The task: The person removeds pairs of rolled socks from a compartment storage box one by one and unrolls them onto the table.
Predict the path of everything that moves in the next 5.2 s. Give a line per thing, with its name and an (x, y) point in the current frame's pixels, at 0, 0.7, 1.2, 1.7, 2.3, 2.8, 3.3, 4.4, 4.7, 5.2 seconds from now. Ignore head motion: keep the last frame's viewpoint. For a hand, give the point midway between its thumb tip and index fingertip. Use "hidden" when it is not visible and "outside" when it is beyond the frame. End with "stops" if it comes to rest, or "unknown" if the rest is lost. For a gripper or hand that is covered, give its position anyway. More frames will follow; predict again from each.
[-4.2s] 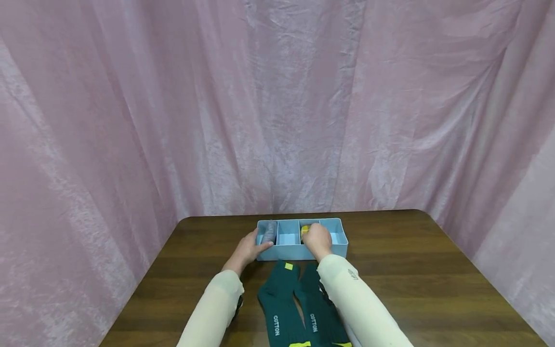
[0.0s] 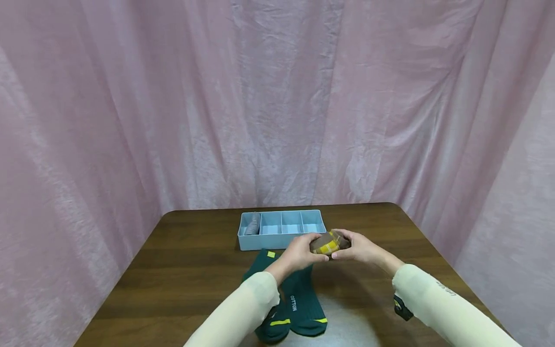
yellow plaid sock: (330, 244) (344, 268) (351, 277) (352, 281) stops
left hand: (324, 247) (338, 272) (341, 280) (342, 278) (340, 278) (338, 279) (343, 290) (344, 301) stops
right hand: (329, 241) (346, 267) (351, 273) (352, 264) (351, 265) (350, 265) (351, 264) (346, 264) (347, 262) (344, 260)

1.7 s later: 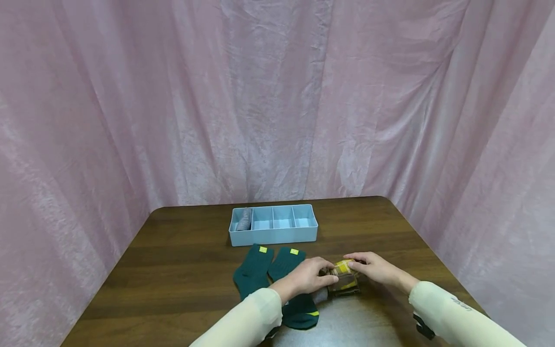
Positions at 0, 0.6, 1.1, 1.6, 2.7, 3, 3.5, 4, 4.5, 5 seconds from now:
left hand: (334, 273) (332, 273) (330, 273) (335, 284) (336, 295) (337, 294) (337, 294) stops
right hand: (343, 258) (342, 259) (342, 260) (342, 259) (338, 258) (339, 256) (336, 254) (334, 256) (334, 252) (336, 246)

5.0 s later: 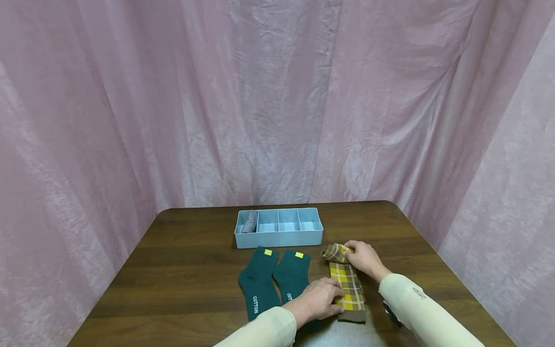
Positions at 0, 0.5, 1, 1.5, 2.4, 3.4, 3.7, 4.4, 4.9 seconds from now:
yellow plaid sock: (346, 279) (346, 278) (346, 276) (345, 274) (345, 271) (344, 269) (344, 269) (351, 267) (361, 267)
right hand: (341, 250) (339, 246) (337, 245) (339, 239) (338, 232) (332, 230) (333, 228) (348, 240) (370, 244)

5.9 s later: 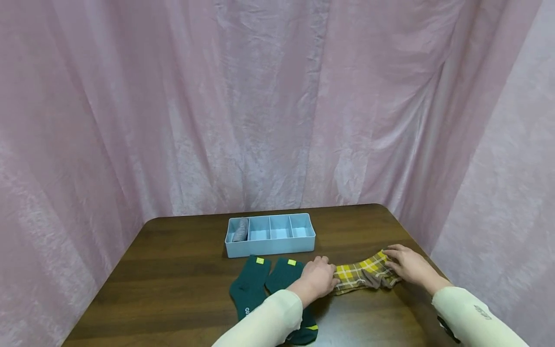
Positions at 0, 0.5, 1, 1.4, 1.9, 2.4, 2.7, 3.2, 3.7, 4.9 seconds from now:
yellow plaid sock: (367, 272) (365, 273) (365, 276) (367, 278) (367, 277) (365, 279) (360, 282) (352, 286) stops
yellow plaid sock: hidden hidden hidden hidden hidden (363, 298) (359, 303) (346, 308) (346, 312) (348, 315)
left hand: (332, 278) (332, 282) (329, 272) (328, 268) (346, 279) (342, 271) (340, 267) (333, 264) (333, 266) (334, 293)
right hand: (381, 259) (384, 270) (391, 283) (393, 290) (384, 288) (374, 298) (367, 303) (356, 305) (360, 279) (355, 279)

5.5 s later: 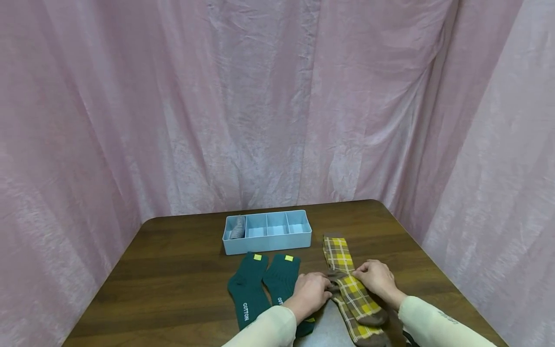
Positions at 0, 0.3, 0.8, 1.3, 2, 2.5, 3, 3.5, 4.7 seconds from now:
yellow plaid sock: (349, 282) (353, 282) (364, 279) (370, 280) (378, 282) stops
yellow plaid sock: (343, 307) (343, 305) (345, 292) (347, 291) (348, 290) (348, 291) (348, 290) (348, 290) hidden
left hand: (329, 291) (329, 291) (328, 291) (329, 291) (333, 290) (343, 294) stops
right hand: (352, 273) (356, 272) (370, 271) unknown

